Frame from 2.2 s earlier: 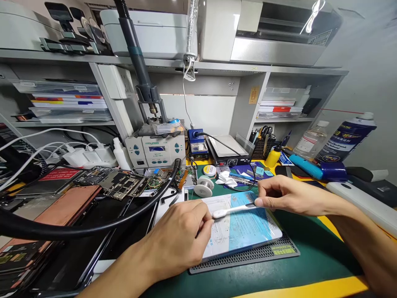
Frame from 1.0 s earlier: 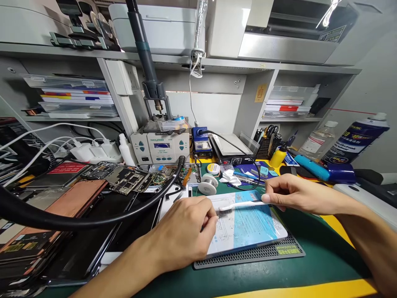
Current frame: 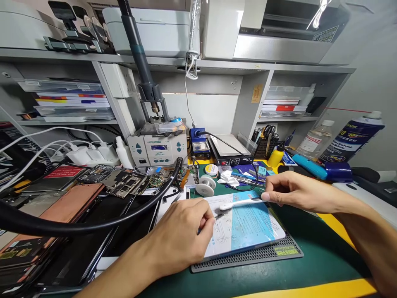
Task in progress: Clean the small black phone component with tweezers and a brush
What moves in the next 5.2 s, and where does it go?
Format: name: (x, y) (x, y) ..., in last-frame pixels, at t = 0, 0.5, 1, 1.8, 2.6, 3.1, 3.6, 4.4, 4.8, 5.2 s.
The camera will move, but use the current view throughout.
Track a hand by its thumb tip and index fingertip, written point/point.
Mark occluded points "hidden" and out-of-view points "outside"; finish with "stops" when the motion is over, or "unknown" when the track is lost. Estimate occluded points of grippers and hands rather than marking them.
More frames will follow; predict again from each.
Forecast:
white toothbrush with dark grip: (245, 202) (243, 204) (241, 208) (258, 213) (251, 212) (242, 209) (245, 210) (249, 208) (246, 208) (244, 209)
metal tweezers: hidden (201, 230) (201, 232) (216, 221) hidden hidden (203, 231) (203, 231) hidden hidden
left hand: (206, 216)/(206, 229) (207, 219)/(208, 231) (208, 220)/(209, 232) (206, 222)/(210, 238) (204, 217)/(210, 230) (203, 217)/(207, 231) (203, 217)/(208, 231) stops
right hand: (259, 204)/(278, 205) (254, 205)/(270, 205) (253, 208)/(268, 208) (270, 206)/(284, 207) (261, 207)/(274, 211) (254, 206)/(268, 210) (258, 210)/(273, 209) (260, 208)/(275, 210) (257, 207)/(271, 209) (257, 209)/(271, 209)

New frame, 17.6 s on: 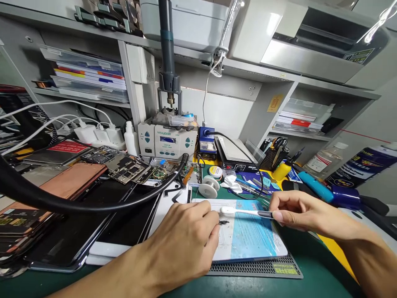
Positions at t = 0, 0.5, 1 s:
white toothbrush with dark grip: (251, 212) (258, 223) (258, 221)
right hand: (269, 213)/(281, 223) (274, 225)/(290, 228) (270, 224)/(288, 226)

